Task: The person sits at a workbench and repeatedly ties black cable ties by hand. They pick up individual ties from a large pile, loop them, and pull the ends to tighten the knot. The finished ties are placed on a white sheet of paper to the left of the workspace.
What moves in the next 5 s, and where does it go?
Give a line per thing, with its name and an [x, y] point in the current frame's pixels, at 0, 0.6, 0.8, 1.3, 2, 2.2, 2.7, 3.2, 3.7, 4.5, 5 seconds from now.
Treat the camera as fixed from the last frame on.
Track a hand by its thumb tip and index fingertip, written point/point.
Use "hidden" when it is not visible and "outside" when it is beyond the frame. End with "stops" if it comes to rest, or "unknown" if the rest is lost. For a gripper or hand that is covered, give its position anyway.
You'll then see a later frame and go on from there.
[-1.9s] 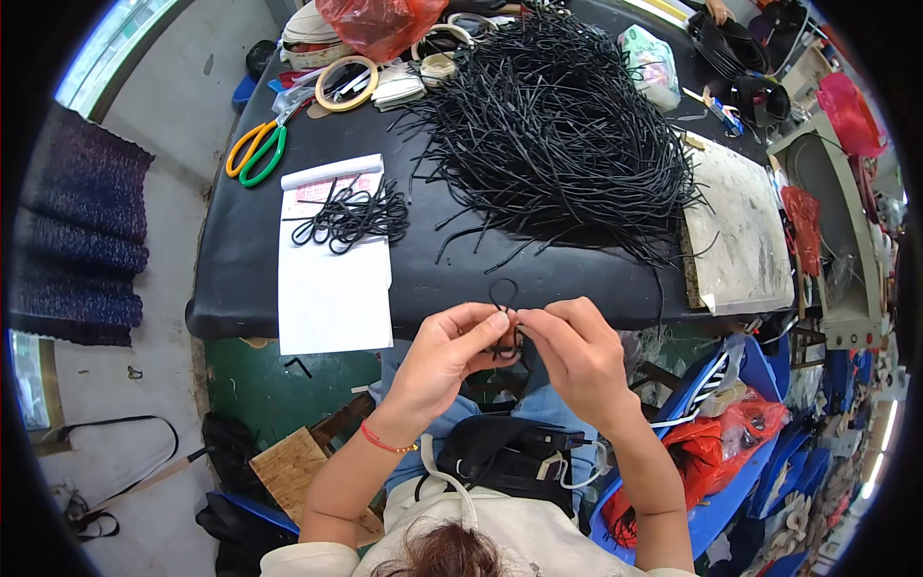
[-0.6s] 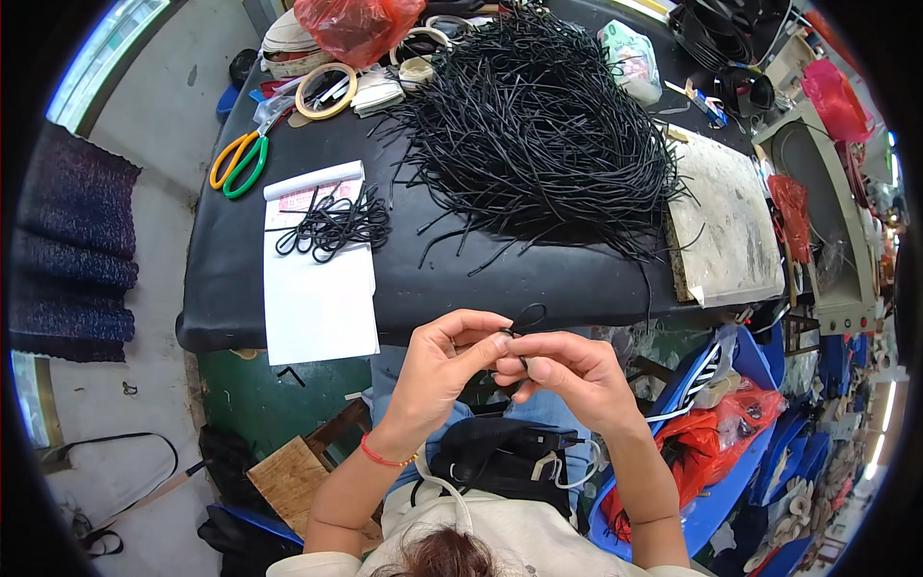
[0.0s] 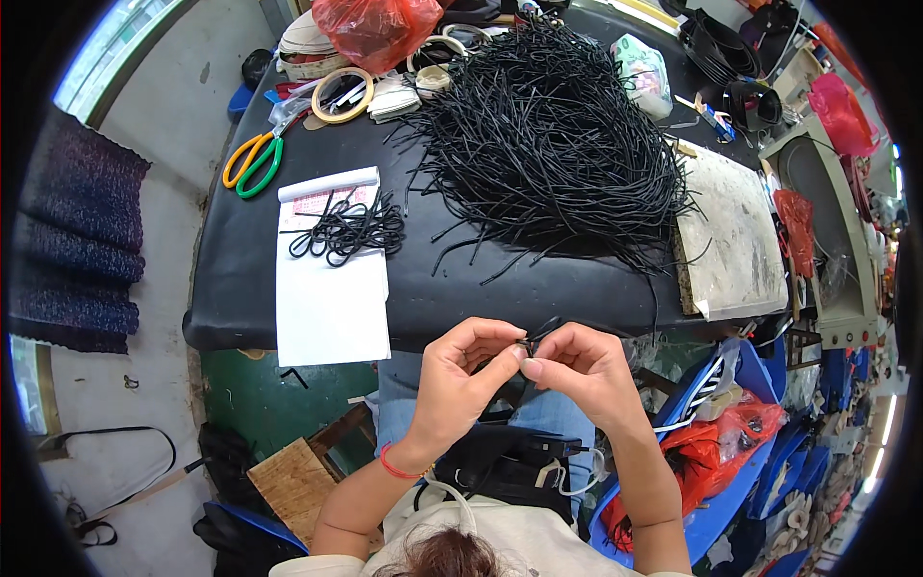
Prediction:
black cord tie: [531, 342] [528, 338] [524, 362] [534, 361] [536, 361] [532, 363] [535, 358] [526, 353] [522, 327] [530, 362] [536, 346]
left hand: [518, 351]/[519, 334] [524, 364]/[513, 326] [528, 377]/[523, 327] [530, 376]/[526, 348] [528, 371]/[527, 365] [529, 376]/[532, 377] [525, 373]/[531, 366] [522, 365]/[526, 364] [514, 328]/[522, 312] [527, 364]/[535, 365] [519, 351]/[526, 339]
right hand: [531, 364]/[535, 363] [535, 353]/[535, 331] [541, 335]/[535, 335] [559, 331]/[539, 343] [542, 329]/[547, 361] [542, 331]/[550, 366] [547, 319]/[559, 358] [538, 357]/[534, 351] [540, 342]/[533, 340] [548, 322]/[527, 339] [553, 340]/[546, 332]

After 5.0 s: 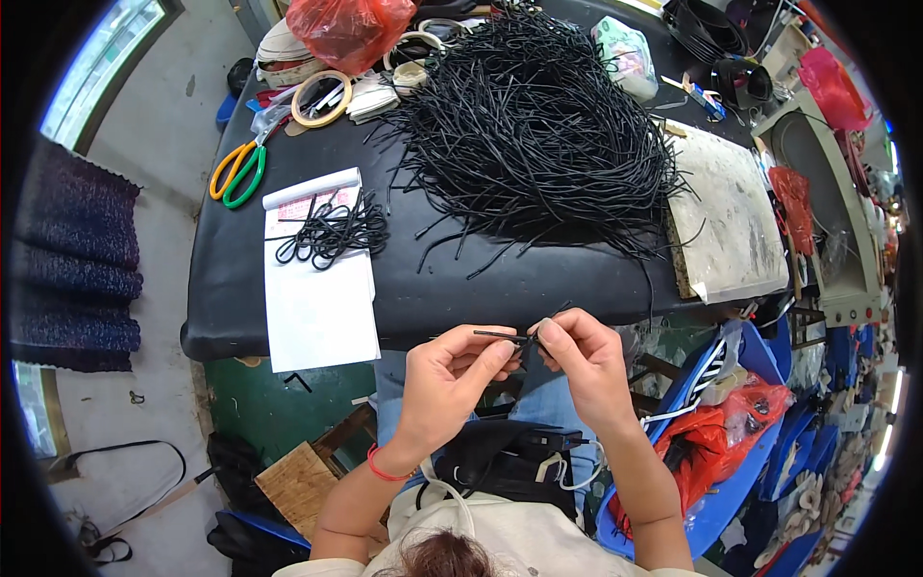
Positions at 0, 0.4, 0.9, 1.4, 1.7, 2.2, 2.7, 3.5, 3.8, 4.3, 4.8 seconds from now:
black cord tie: [524, 340] [514, 339] [518, 346] [518, 356] [518, 347] [512, 348] [506, 354] [327, 237] hidden hidden hidden
black cord tie: hidden hidden hidden hidden hidden hidden hidden hidden [534, 203] [535, 180] [818, 187]
left hand: [507, 346]/[514, 333] [510, 348]/[502, 345] [508, 356]/[509, 351] [518, 371]/[514, 361] [512, 359]/[511, 350] [505, 354]/[506, 353] [502, 359]/[500, 363] [341, 248]/[308, 231] [475, 272]/[470, 249] [552, 331]/[574, 307] [581, 227]/[589, 212]
right hand: [541, 333]/[535, 325] [519, 348]/[522, 338] [533, 328]/[523, 337] [527, 339]/[534, 356] [536, 328]/[536, 351] [528, 349]/[523, 348] [528, 354]/[513, 357] [534, 185]/[544, 178] [533, 181]/[535, 186] [537, 190]/[536, 184] [855, 190]/[851, 161]

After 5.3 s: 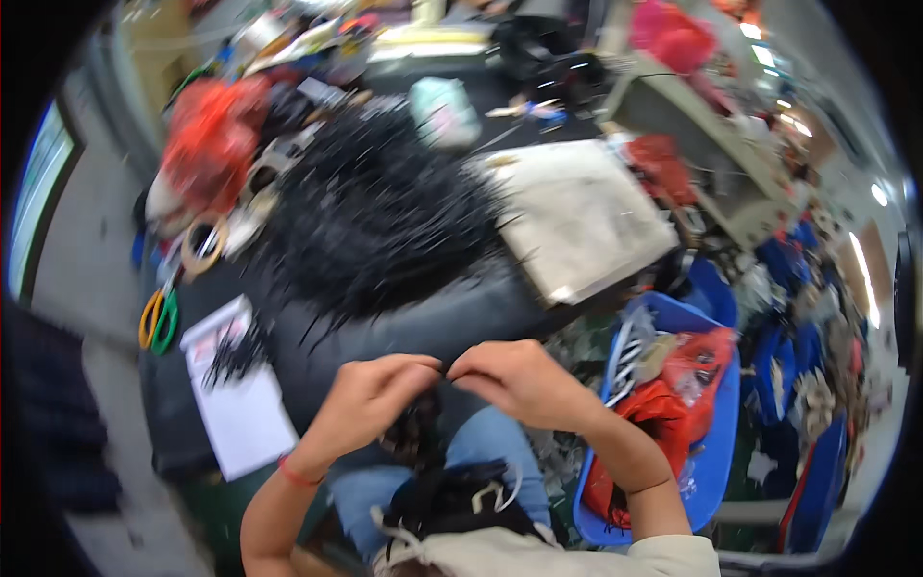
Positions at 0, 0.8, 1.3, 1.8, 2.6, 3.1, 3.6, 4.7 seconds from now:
black cord tie: [443, 374] [372, 385] [376, 396] [403, 406] [379, 410] [372, 417] [398, 420] [396, 416]
left hand: [419, 375]/[427, 365] [377, 397]/[389, 388] [375, 405]/[391, 402] [391, 430]/[394, 423] [373, 416]/[369, 406] [384, 418]/[365, 401] [407, 432]/[394, 405] [394, 433]/[391, 424]
right hand: [467, 380]/[460, 369] [400, 400]/[383, 386] [398, 402]/[390, 392] [413, 394]/[409, 387] [388, 424]/[385, 418] [382, 410]/[403, 392] [392, 391]/[397, 398] [392, 393]/[401, 407]

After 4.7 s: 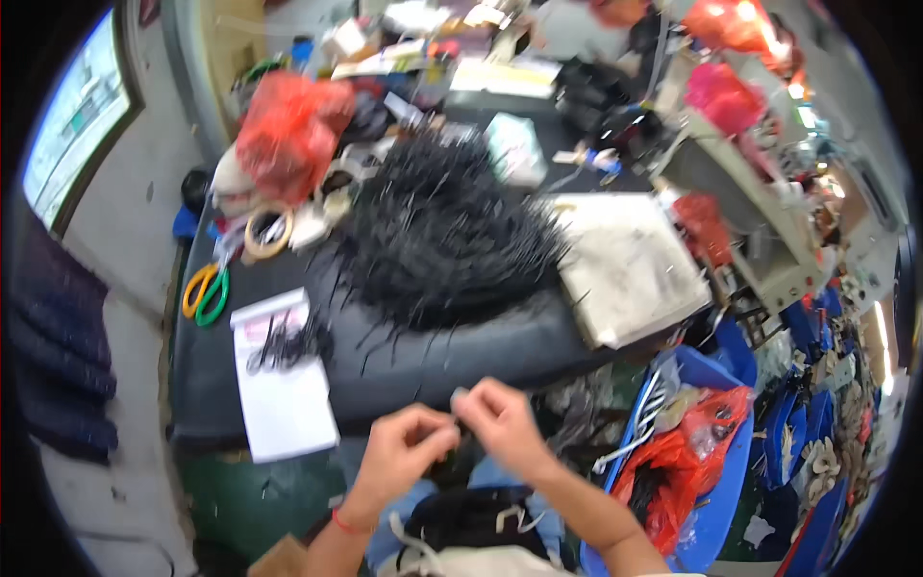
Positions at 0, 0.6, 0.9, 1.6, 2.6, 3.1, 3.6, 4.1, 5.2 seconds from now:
black cord tie: [456, 428] [456, 424] [459, 428] [439, 411] [446, 419] [450, 419] [444, 408] [454, 413] [439, 417]
left hand: [452, 443]/[448, 436] [456, 433]/[458, 435] [460, 441]/[461, 434] [433, 415]/[439, 418] [439, 418]/[455, 422] [445, 423]/[458, 419] [438, 413]/[445, 400] [447, 421]/[452, 419] [438, 426]/[438, 429]
right hand: [458, 406]/[462, 421] [457, 400]/[470, 422] [462, 391]/[479, 417] [448, 418]/[445, 414] [457, 389]/[450, 405] [458, 387]/[450, 404] [475, 371]/[458, 377] [459, 396]/[459, 410] [444, 419]/[447, 414]

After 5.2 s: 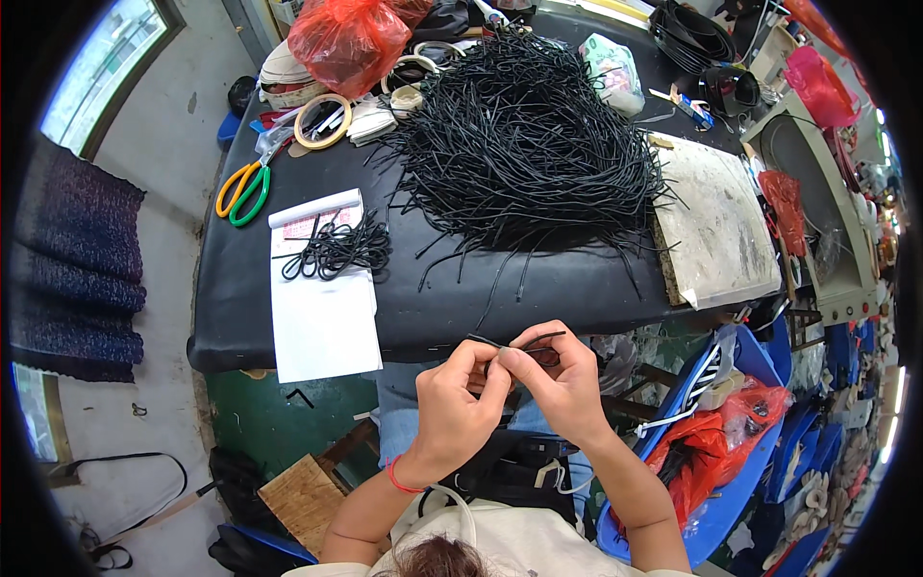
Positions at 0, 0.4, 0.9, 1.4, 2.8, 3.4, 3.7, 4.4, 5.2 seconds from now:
black cord tie: [506, 348] [512, 357] [524, 359] [508, 347] hidden hidden hidden hidden hidden
black cord tie: hidden hidden hidden hidden [534, 317] [484, 306] [483, 320] [478, 321] [508, 346]
left hand: [504, 358]/[501, 362] [516, 366]/[514, 370] [523, 372]/[525, 363] [491, 341]/[504, 340] [492, 349]/[504, 340] [479, 320]/[496, 314] [468, 315]/[484, 314] [472, 332]/[477, 332] [496, 348]/[503, 337]
right hand: [512, 352]/[515, 345] [523, 341]/[522, 351] [532, 330]/[538, 352] [533, 319]/[522, 346] [567, 289]/[577, 279] [516, 332]/[509, 313] [526, 345]/[523, 326] [523, 352]/[526, 343] [527, 377]/[505, 365]

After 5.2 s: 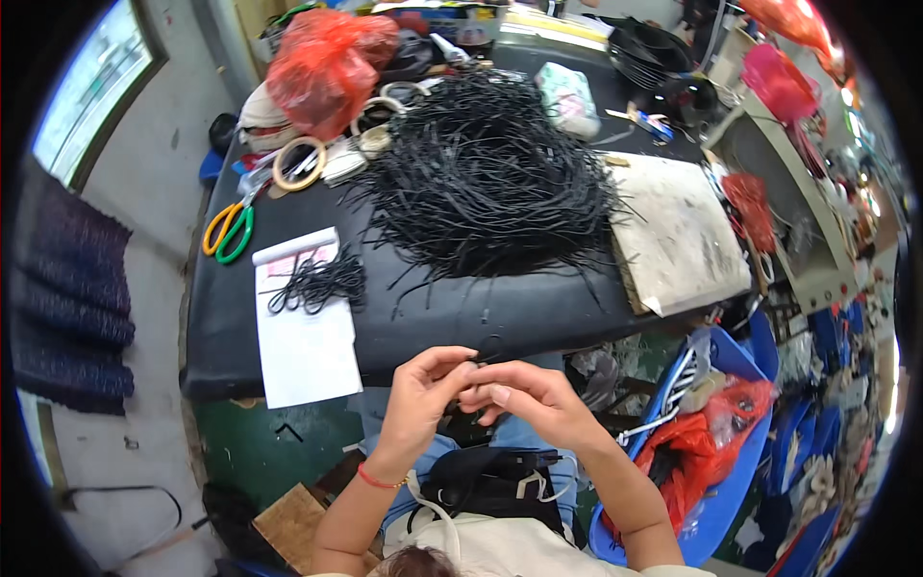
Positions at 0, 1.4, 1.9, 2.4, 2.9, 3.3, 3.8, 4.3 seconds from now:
black cord tie: [480, 364] [493, 383] [489, 385] [494, 382] [491, 381] [490, 375] [497, 373] [472, 356]
left hand: [470, 366]/[476, 356] [488, 395]/[490, 388] [490, 392]/[491, 403] [495, 393]/[503, 388] [501, 387]/[502, 377] [487, 381]/[490, 385] [489, 383]/[487, 382] [471, 358]/[482, 351]
right hand: [499, 390]/[478, 380] [527, 340]/[515, 368] [491, 370]/[496, 387] [500, 353]/[503, 375] [500, 350]/[506, 364] [499, 351]/[501, 373] [496, 342]/[513, 372] [512, 329]/[505, 335]

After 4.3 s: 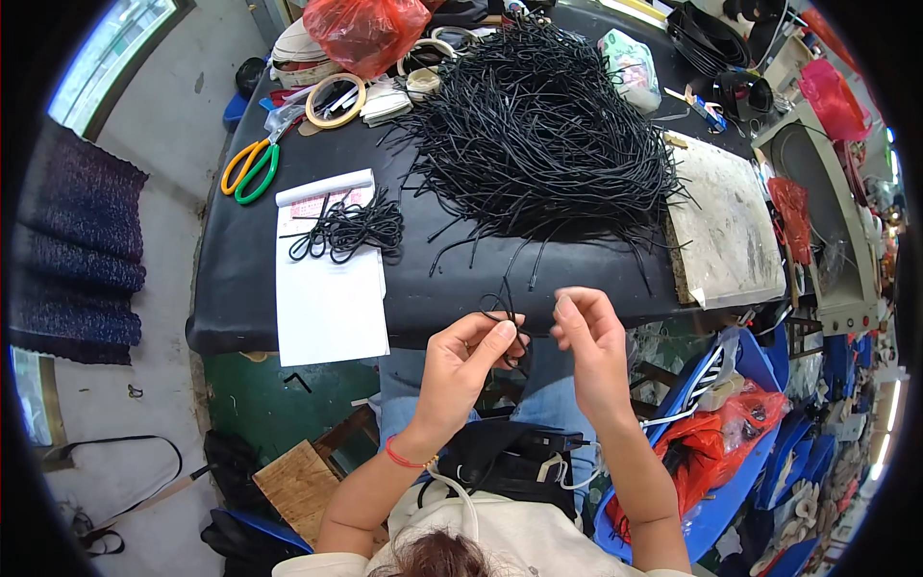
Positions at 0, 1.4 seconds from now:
left hand: [509, 328]/[521, 322] [504, 339]/[499, 336]
right hand: [559, 302]/[548, 307] [511, 334]/[515, 335]

